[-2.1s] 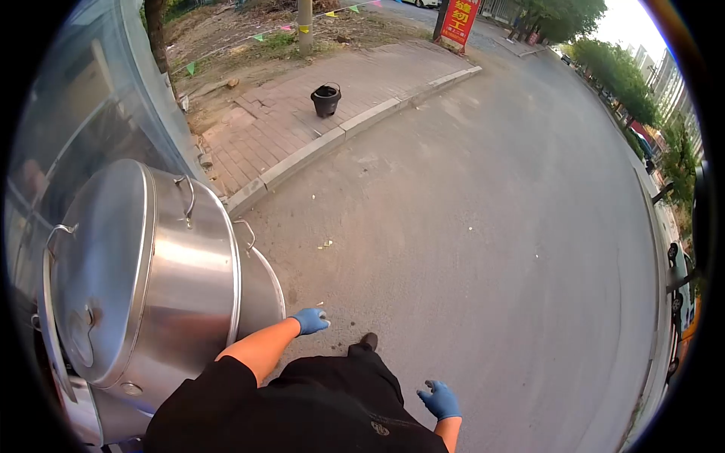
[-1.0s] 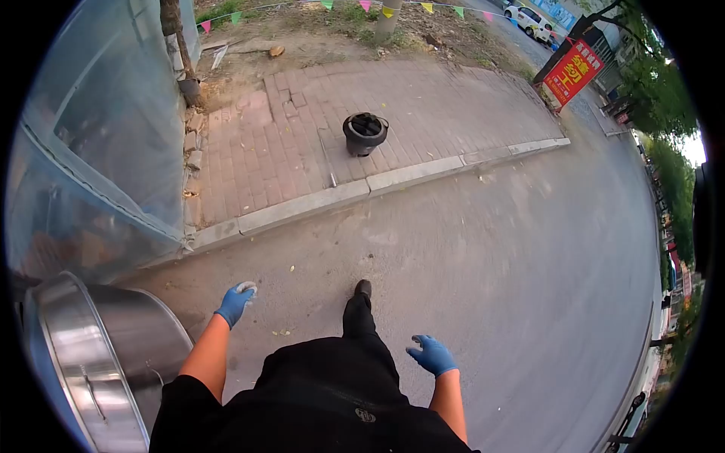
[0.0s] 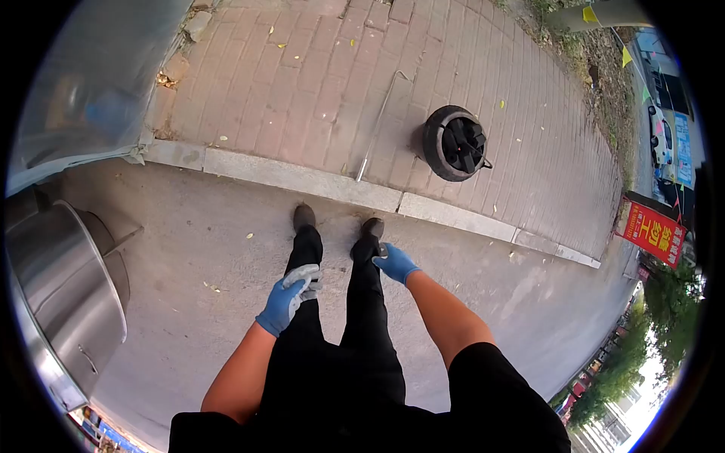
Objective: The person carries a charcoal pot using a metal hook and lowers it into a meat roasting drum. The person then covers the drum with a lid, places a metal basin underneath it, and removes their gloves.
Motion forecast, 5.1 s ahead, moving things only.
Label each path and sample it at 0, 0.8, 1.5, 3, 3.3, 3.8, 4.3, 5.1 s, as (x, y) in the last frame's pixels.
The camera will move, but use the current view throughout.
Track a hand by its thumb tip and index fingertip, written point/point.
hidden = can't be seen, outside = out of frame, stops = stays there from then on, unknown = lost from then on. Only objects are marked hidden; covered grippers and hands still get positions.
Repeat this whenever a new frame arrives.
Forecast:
charcoal pot: (455, 144) (455, 144) (455, 144) (456, 140) (460, 145) (403, 195) (273, 283) (166, 346)
long metal hook: (377, 127) (383, 165) (517, 234) (595, 199) (597, 201) (426, 368) (243, 430) (133, 414)
left hand: (304, 279)/(315, 270) (317, 268)/(340, 262) (241, 245)/(254, 233) (414, 314)/(386, 296) (301, 439)/(300, 430) (363, 431)/(366, 424) outside outside
right hand: (374, 259)/(382, 246) (385, 218)/(387, 218) (500, 284)/(493, 286) (633, 195)/(620, 207) (643, 191)/(632, 211) (569, 436)/(556, 430) outside (118, 423)/(124, 426)

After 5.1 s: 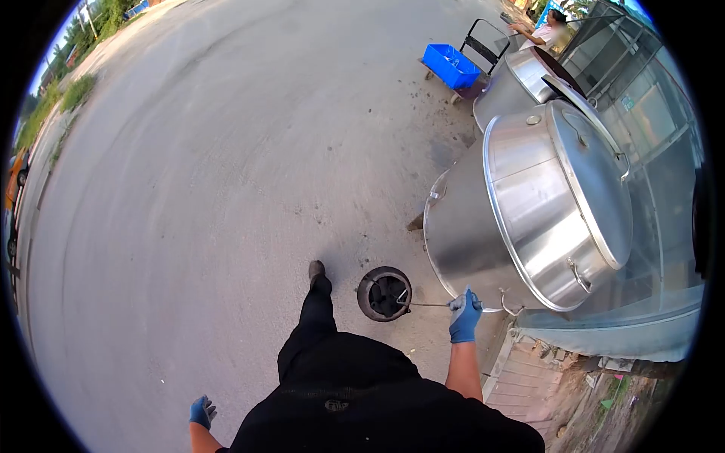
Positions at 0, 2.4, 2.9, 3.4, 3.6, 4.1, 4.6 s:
charcoal pot: (384, 293) hidden hidden (561, 44) (560, 53) (554, 69) (545, 74)
long metal hook: (439, 305) hidden hidden (573, 34) (585, 38) (582, 54) (576, 61)

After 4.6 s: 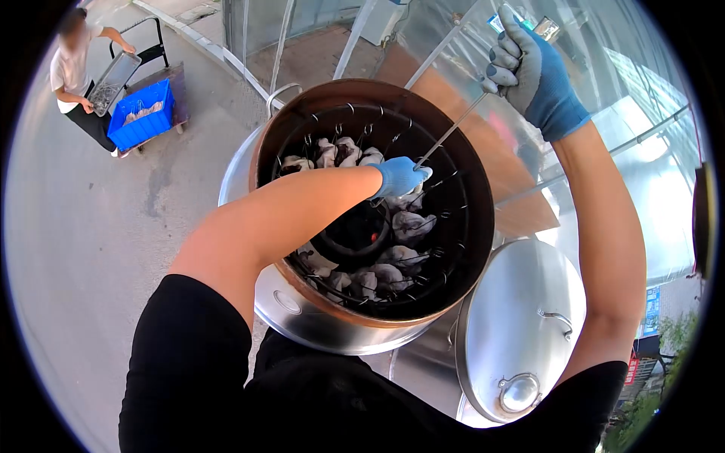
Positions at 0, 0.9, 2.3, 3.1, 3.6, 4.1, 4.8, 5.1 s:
charcoal pot: (353, 229) (330, 219) (322, 222) (317, 229) (320, 231) hidden hidden hidden
long metal hook: (455, 127) (384, 158) (374, 164) (367, 173) (364, 186) (355, 196) (347, 203) (343, 217)
left hand: (433, 174)/(417, 191) (178, 301)/(173, 293) (198, 386)/(201, 388) (197, 396)/(201, 398) (197, 400)/(203, 403) (199, 402)/(204, 404) (199, 375)/(204, 378) (196, 381)/(201, 382)
right hand: (509, 6)/(526, 47) (382, 89)/(399, 113) (361, 128)/(372, 144) (347, 160)/(350, 171) (343, 177)/(350, 187) (334, 192)/(339, 200) (328, 202)/(339, 211) (328, 225)/(343, 228)

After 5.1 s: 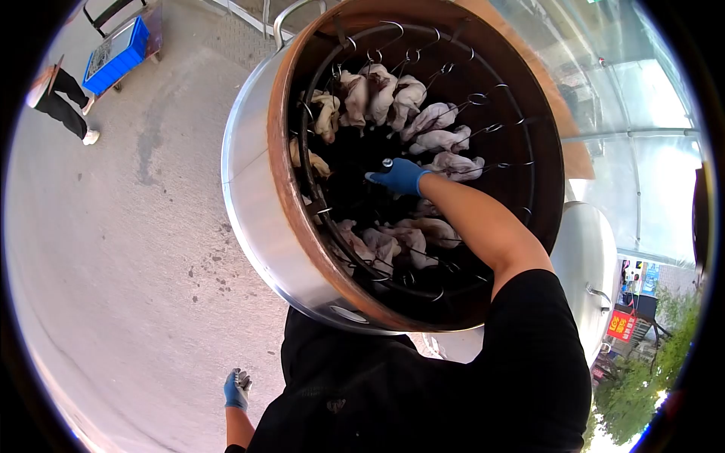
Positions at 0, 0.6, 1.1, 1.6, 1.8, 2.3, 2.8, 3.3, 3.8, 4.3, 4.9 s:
long metal hook: (385, 165) (393, 151) (440, 140) (608, 392) (550, 432) (450, 429) (451, 409) (454, 333) (445, 317) stops
round steel drum lid: (587, 270) (587, 270) (587, 270) (587, 270) (587, 270) (587, 270) (587, 270) (587, 270) (587, 270) (587, 270) (586, 373)
left hand: (232, 370)/(237, 368) (223, 355)/(227, 351) (226, 325)/(230, 323) (227, 340)/(246, 321) (382, 448)/(400, 420) outside (436, 420)/(432, 417) (313, 361)/(317, 346) (233, 320)/(233, 315) (258, 329)/(260, 322) (255, 376)/(257, 377)
right hand: (369, 180)/(385, 180) (373, 154)/(381, 163) (430, 130)/(436, 145) (613, 427)/(622, 399) outside/(547, 434) outside outside/(400, 445) (436, 349)/(430, 344) (425, 320)/(423, 317) (609, 339)/(627, 325) (627, 312)/(629, 314)

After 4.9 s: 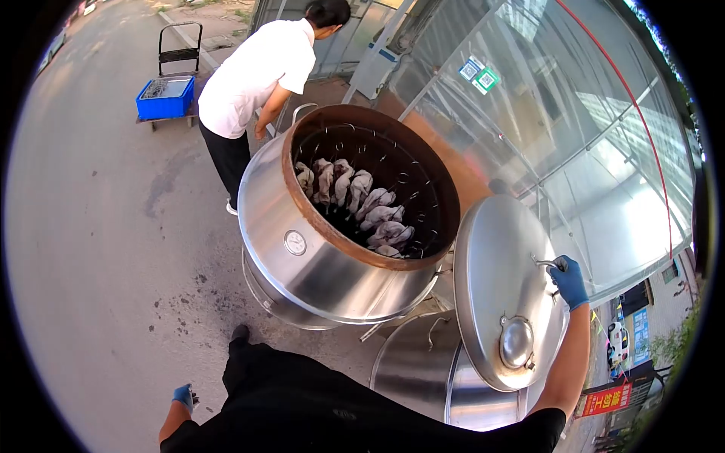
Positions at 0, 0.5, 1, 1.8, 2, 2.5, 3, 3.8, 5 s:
round steel drum lid: (507, 292) (408, 195) (375, 184) (369, 178) (372, 179) (379, 185) (380, 184) (378, 186) (373, 185)
small round steel vent cover: (515, 342) (393, 206) (353, 190) (349, 180) (350, 183) (357, 189) (348, 187) (347, 186) (290, 172)
left hand: (189, 383)/(192, 387) (177, 316)/(180, 313) (170, 377)/(172, 379) (356, 255)/(375, 229) (382, 250)/(399, 227) (360, 161)/(365, 152) (335, 119)/(334, 114) (230, 128)/(230, 114) (212, 206)/(205, 187)
right hand: (549, 268)/(553, 271) (454, 155)/(460, 160) (394, 134)/(405, 137) (395, 127)/(404, 132) stops

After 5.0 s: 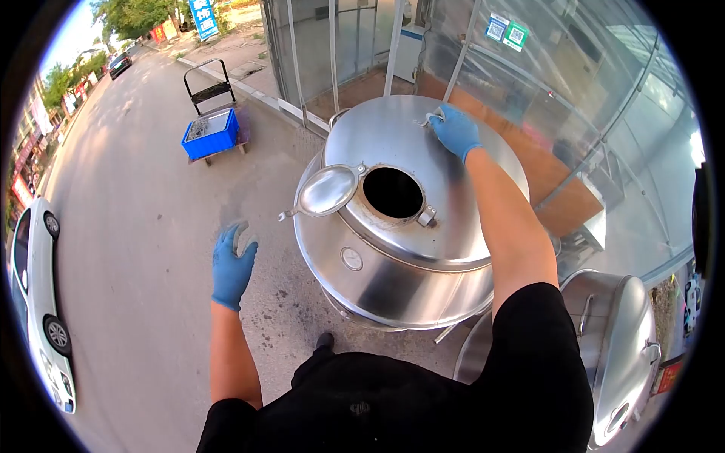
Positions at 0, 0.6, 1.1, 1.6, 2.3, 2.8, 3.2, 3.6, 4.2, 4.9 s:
left hand: (255, 242)/(246, 226) (283, 404)/(283, 408) (278, 334)/(280, 332) (287, 382)/(286, 381) (238, 356)/(241, 353) (216, 355)/(221, 363) (216, 356)/(217, 361) (221, 343)/(223, 347) (218, 331)/(221, 333) (182, 300)/(196, 308)
right hand: (432, 116)/(439, 118) (440, 234)/(434, 217) (435, 362)/(439, 352) (433, 386)/(440, 374) (367, 395)/(379, 388) (356, 426)/(355, 430) (350, 404)/(352, 403) (342, 415)/(347, 413) (343, 390)/(345, 389) (179, 322)/(179, 307)

